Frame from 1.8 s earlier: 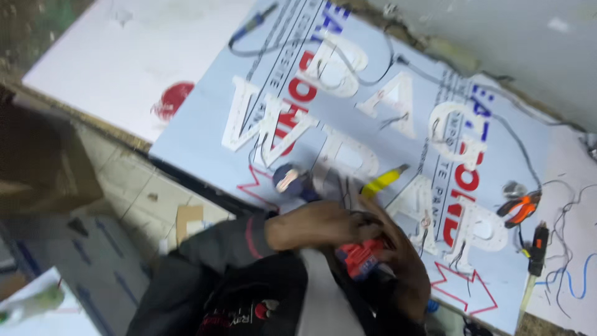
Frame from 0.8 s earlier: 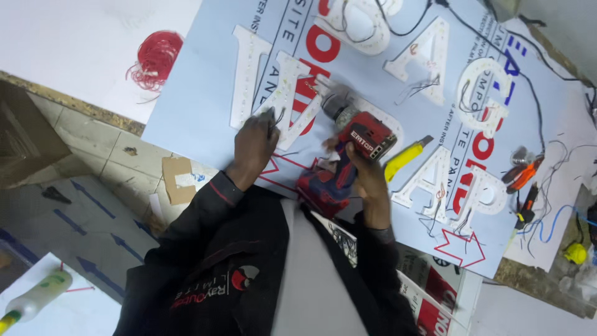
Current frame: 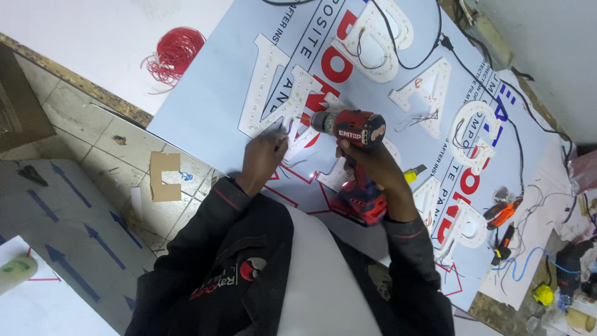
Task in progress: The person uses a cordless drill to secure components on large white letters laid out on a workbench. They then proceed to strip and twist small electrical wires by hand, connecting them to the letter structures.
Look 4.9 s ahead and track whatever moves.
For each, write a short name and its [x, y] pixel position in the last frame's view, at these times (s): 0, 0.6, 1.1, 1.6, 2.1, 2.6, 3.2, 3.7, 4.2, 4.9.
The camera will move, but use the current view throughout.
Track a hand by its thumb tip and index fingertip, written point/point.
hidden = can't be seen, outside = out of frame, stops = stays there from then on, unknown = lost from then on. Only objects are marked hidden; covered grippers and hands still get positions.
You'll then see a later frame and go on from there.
red and blue cordless drill: [356, 154] [347, 141] [343, 142] [344, 135] [339, 130] [330, 114] [315, 122] [320, 119] [314, 120] [384, 154]
right hand: [341, 140]/[340, 141] [325, 137]/[330, 146] [322, 136]/[328, 141] [323, 137]/[330, 139] [322, 140]/[330, 140] [319, 130]/[331, 135] [312, 135]/[323, 141] [311, 129]/[324, 137] [312, 133]/[321, 138] [366, 171]/[369, 126]

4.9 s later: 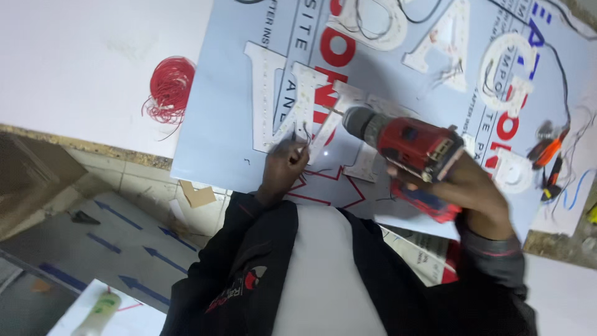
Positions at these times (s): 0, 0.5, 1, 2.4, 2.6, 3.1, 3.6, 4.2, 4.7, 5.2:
red and blue cordless drill: [415, 157] [455, 198] [487, 200] [465, 187] [464, 181] [466, 182] [465, 181] [459, 183] [458, 184] [449, 176]
thin dark lead wires of letter W: [300, 138] [296, 136] [301, 158] stops
thin dark lead wires of letter R: [392, 186] [392, 186] [402, 171] [404, 175] [402, 174] [406, 172] [406, 173] [403, 175] [402, 170] [394, 174]
left hand: [307, 151]/[306, 145] [303, 157]/[307, 150] [406, 179]/[391, 162] [398, 192]/[402, 179] [399, 190]/[402, 178] [405, 190]/[402, 181] [405, 190]/[401, 183] [405, 187]/[403, 179] [402, 192]/[402, 180] [393, 192]/[401, 176]
right hand: [398, 179]/[392, 128] [430, 202]/[436, 209] [464, 214]/[473, 213] [455, 198]/[452, 188] [459, 199]/[449, 185] [458, 195]/[449, 177] [457, 195]/[451, 179] [452, 196]/[444, 181] [452, 200]/[448, 187] [445, 187]/[446, 182]

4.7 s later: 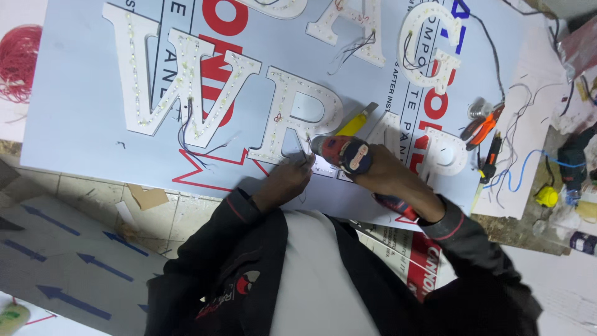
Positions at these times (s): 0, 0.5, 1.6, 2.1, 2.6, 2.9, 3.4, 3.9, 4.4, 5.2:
red and blue cordless drill: [354, 159] [342, 149] [444, 185] [442, 172] [442, 168] [439, 170] [452, 178] [446, 181] [448, 180] [477, 191]
thin dark lead wires of letter R: [309, 149] [304, 155] [321, 152] [314, 167] stops
left hand: [311, 174]/[316, 161] [306, 174]/[314, 156] [346, 172]/[339, 164] [435, 195]/[435, 179] [428, 193]/[425, 178] [435, 201]/[434, 180] [470, 179]/[472, 174] [462, 181]/[458, 172] [460, 179]/[465, 174] [513, 192]/[503, 185]
right hand: [346, 176]/[349, 163] [335, 162]/[341, 157] [430, 196]/[433, 184] [441, 191]/[442, 181] [445, 186]/[444, 183] [443, 188]/[443, 185] [438, 183]/[440, 181] [436, 189]/[437, 184] [442, 188]/[440, 188] [458, 196]/[456, 189]

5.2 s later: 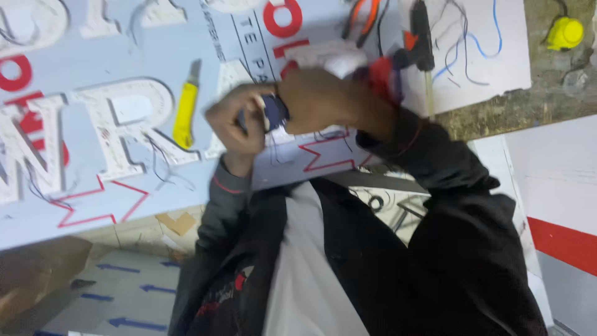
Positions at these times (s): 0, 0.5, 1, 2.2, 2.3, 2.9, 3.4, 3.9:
red and blue cordless drill: [278, 110] [341, 85] [341, 82] [336, 95] [348, 90] outside outside outside
left hand: [250, 100]/[274, 91] [334, 71]/[350, 68] [336, 72]/[349, 66] [322, 85]/[339, 78] [338, 74]/[355, 72] outside outside outside
right hand: [294, 122]/[297, 112] [350, 97]/[354, 90] [335, 97]/[334, 79] [340, 109]/[344, 97] [354, 108]/[360, 99] outside outside outside

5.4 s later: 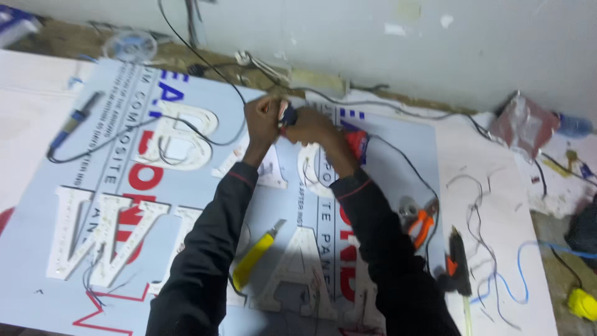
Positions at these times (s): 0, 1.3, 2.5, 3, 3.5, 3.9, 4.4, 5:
red and blue cordless drill: [289, 118] [274, 128] [280, 140] [264, 132] [165, 120] [148, 109] [140, 102] [154, 106]
left hand: [276, 98]/[279, 109] [261, 109]/[265, 129] [264, 124]/[268, 139] [246, 112]/[260, 114] [142, 101]/[156, 105] [124, 90]/[140, 97] [107, 81]/[125, 96] [129, 88]/[143, 102]
right hand: [286, 138]/[293, 141] [267, 142]/[284, 148] [274, 150]/[286, 154] [265, 158]/[264, 146] [160, 138]/[176, 129] [160, 129]/[163, 133] [151, 122]/[163, 127] [155, 122]/[172, 129]

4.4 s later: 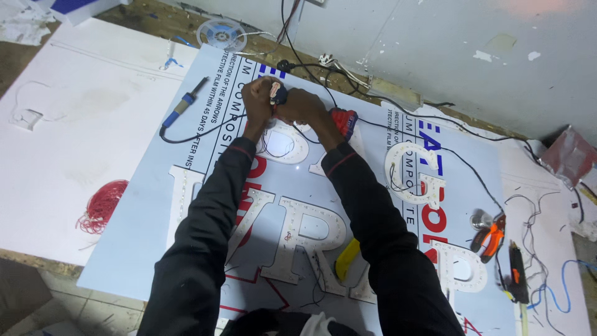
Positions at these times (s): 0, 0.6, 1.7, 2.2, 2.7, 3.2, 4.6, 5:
red and blue cordless drill: [281, 96] [295, 102] [299, 107] [304, 222] [162, 206] [77, 154] [85, 171] [85, 171]
thin dark lead wires of letter W: [210, 253] [210, 253] [210, 253] [210, 253] [210, 253] [210, 253] [224, 265] [215, 264]
left hand: [269, 75]/[280, 90] [280, 83]/[286, 97] [281, 85]/[292, 93] [309, 174]/[258, 152] [206, 162]/[181, 160] [97, 142]/[80, 143] [225, 270]/[228, 266] [221, 261]/[215, 278]
right hand: [276, 115]/[286, 121] [278, 116]/[291, 123] [282, 122]/[296, 128] [298, 181]/[297, 176] [226, 272]/[221, 238] [239, 288]/[239, 280] [234, 271]/[232, 268] [217, 269]/[223, 271]

